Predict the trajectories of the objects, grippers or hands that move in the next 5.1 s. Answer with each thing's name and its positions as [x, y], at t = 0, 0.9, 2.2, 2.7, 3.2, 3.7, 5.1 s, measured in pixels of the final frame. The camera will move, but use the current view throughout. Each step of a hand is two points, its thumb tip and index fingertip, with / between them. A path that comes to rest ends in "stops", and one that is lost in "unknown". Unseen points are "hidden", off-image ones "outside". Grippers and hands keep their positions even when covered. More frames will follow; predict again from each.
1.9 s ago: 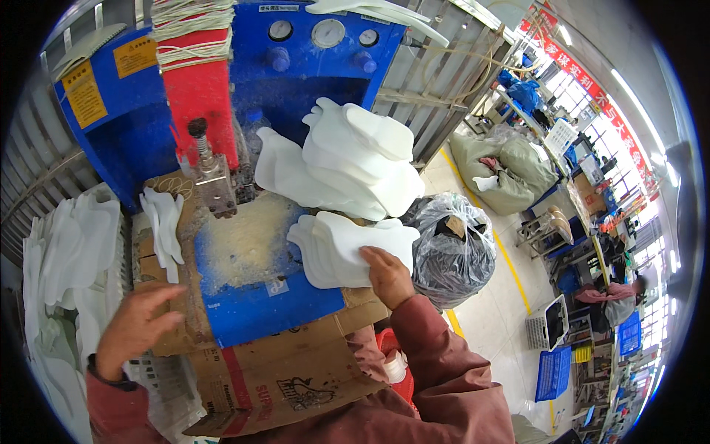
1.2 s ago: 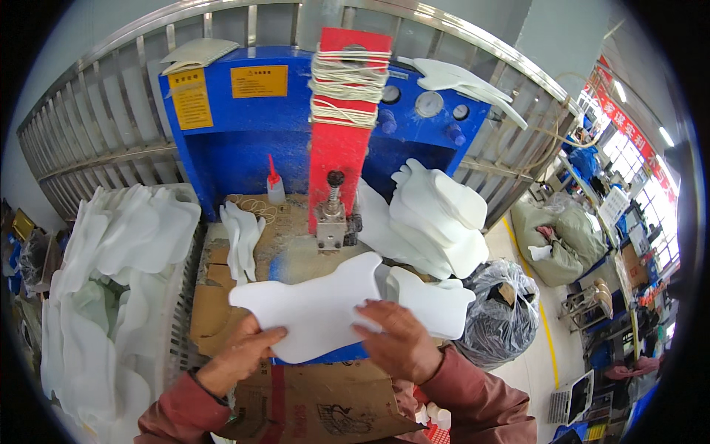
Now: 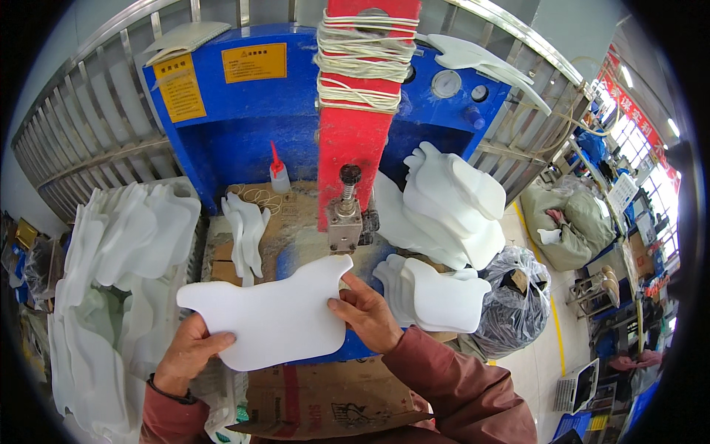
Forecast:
wide white foam panel: [272, 322] [303, 297] [330, 283] [351, 288] [368, 295] [386, 302] [316, 362]
left hand: [232, 337]/[232, 310] [259, 308]/[263, 282] [282, 289]/[285, 266] [308, 292]/[309, 265] [325, 298]/[325, 273] [346, 304]/[347, 277] [246, 263]/[234, 247]
right hand: [329, 303]/[327, 271] [363, 283]/[362, 261] [389, 267]/[383, 249] [411, 276]/[404, 257] [425, 287]/[420, 265] [442, 296]/[436, 276] [379, 364]/[380, 360]

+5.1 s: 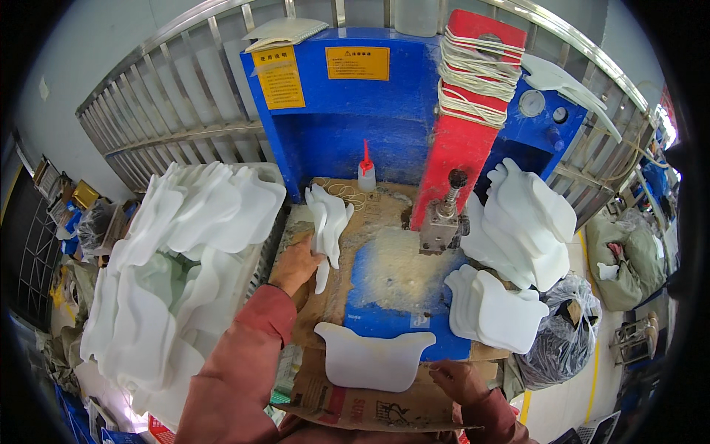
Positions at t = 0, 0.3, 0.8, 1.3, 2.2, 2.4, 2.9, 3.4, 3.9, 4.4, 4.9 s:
wide white foam panel: [373, 362] [373, 362] [373, 362] [373, 362] [354, 368] [355, 368] [356, 369] [358, 368] [360, 371] [372, 371] [374, 373]
narrow curved white foam strip: [322, 225] [305, 219] [368, 319] [366, 363] [367, 345] [368, 345] [369, 346] [370, 348] [369, 347] [377, 342] [377, 343]
left hand: [323, 256]/[312, 239] [305, 245]/[303, 237] [309, 350]/[321, 326] [320, 361]/[328, 343] [317, 335]/[320, 324] [317, 333]/[320, 323] [319, 330]/[318, 327] [313, 329]/[313, 323] [346, 343]/[347, 336] stops
right hand: [433, 373]/[433, 370] [427, 370]/[426, 362] [385, 377]/[367, 348] [384, 395]/[371, 360] [371, 372]/[361, 341] [371, 371]/[363, 341] [368, 369]/[364, 344] [370, 366]/[365, 346] [376, 366]/[372, 345] [415, 345]/[415, 335] [413, 343]/[413, 337]

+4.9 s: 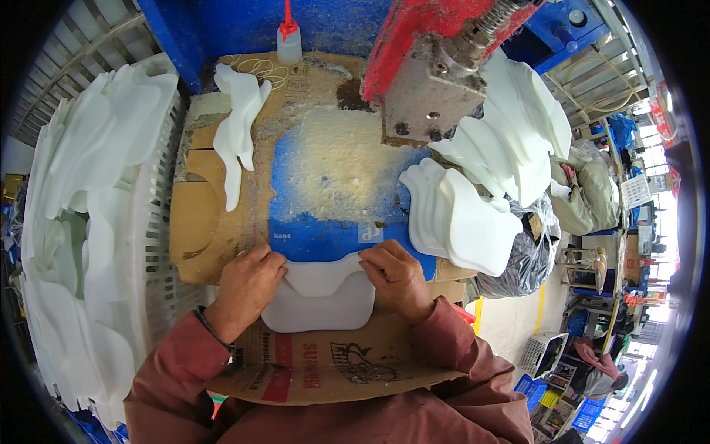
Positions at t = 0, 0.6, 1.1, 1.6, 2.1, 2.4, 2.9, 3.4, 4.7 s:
wide white foam panel: [321, 301] [318, 300] [328, 299] [329, 299] [327, 298] [341, 292] [342, 280] [347, 279] hidden
narrow curved white foam strip: [318, 279] [317, 278] [326, 270] [328, 269] [325, 268] [338, 266] [339, 260] [334, 272] hidden
left hand: [282, 271]/[279, 265] [277, 278]/[285, 257] [320, 293]/[337, 276] [319, 294]/[337, 275] [322, 291]/[337, 278] [330, 286]/[342, 262] [323, 271]/[328, 237] [277, 313]/[271, 291] unknown
right hand: [365, 263]/[364, 256] [360, 263]/[361, 256] [386, 265]/[388, 257] [386, 259]/[389, 254] [384, 254]/[389, 250] [394, 253]/[395, 248] [381, 268]/[377, 252] [402, 266]/[396, 240] [444, 241]/[434, 214]

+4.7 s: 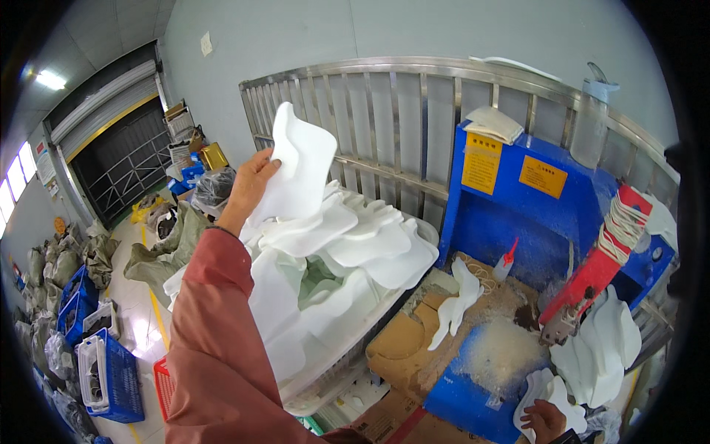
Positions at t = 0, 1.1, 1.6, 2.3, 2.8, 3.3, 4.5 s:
wide white foam panel: [566, 408] [566, 408] [553, 419] [539, 414] [474, 390] [457, 370] [464, 364]
right hand: [533, 415]/[535, 400] [539, 428]/[556, 411] [528, 434]/[544, 417] outside/[533, 429] [521, 401]/[517, 392] [504, 370]/[500, 361] [511, 365]/[509, 354]

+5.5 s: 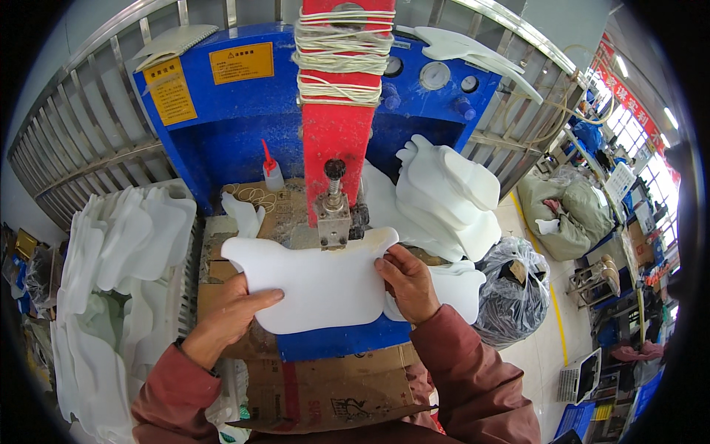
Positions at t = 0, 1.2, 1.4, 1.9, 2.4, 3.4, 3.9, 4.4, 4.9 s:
wide white foam panel: [316, 286] [334, 282] [344, 283] [360, 289] [378, 296] [377, 318] [310, 363] stops
narrow curved white foam strip: [244, 218] [244, 218] [244, 218] [244, 218] [244, 218] [244, 218] [244, 218] [246, 224] [291, 344]
left hand: [279, 294]/[281, 278] [284, 281]/[289, 263] [290, 283]/[296, 265] [313, 285]/[315, 270] [329, 293]/[332, 272] [331, 315]/[333, 302] [236, 296]/[231, 282] [239, 248]/[227, 230] [257, 343]/[264, 317]
right hand: [378, 262]/[370, 251] [398, 258]/[390, 245] [406, 263]/[398, 252] [422, 271]/[414, 258] [437, 279]/[430, 267] [437, 300]/[429, 291] [378, 348]/[385, 354] [384, 357]/[381, 349] [326, 362]/[305, 326]

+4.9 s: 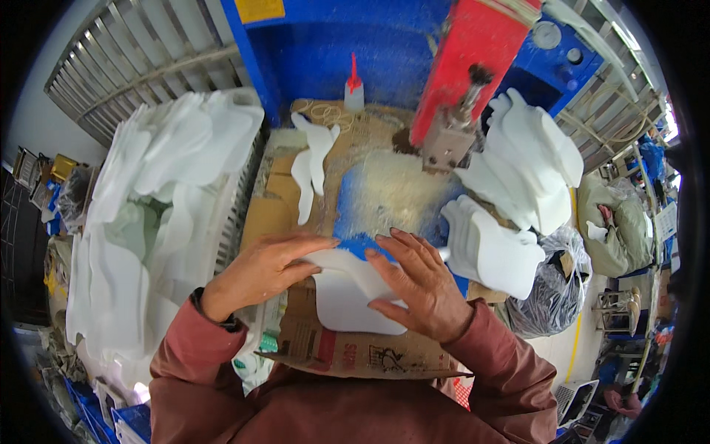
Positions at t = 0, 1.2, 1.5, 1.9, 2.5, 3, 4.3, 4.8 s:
wide white foam panel: [355, 303] [350, 305] [349, 305] [349, 306] [351, 308] [350, 307] [367, 307] [373, 308]
left hand: [311, 269]/[328, 240] [308, 277]/[309, 264] [308, 273]/[310, 259] [306, 272]/[307, 261] [308, 270]/[303, 266] [325, 267]/[323, 259] [337, 281]/[335, 274] [359, 299]/[374, 278]
right hand: [383, 303]/[375, 258] [367, 313]/[354, 282] [363, 310]/[350, 280] [362, 310]/[351, 280] [363, 303]/[354, 279] [361, 302]/[353, 280] [409, 281]/[408, 274] [408, 285]/[404, 277]

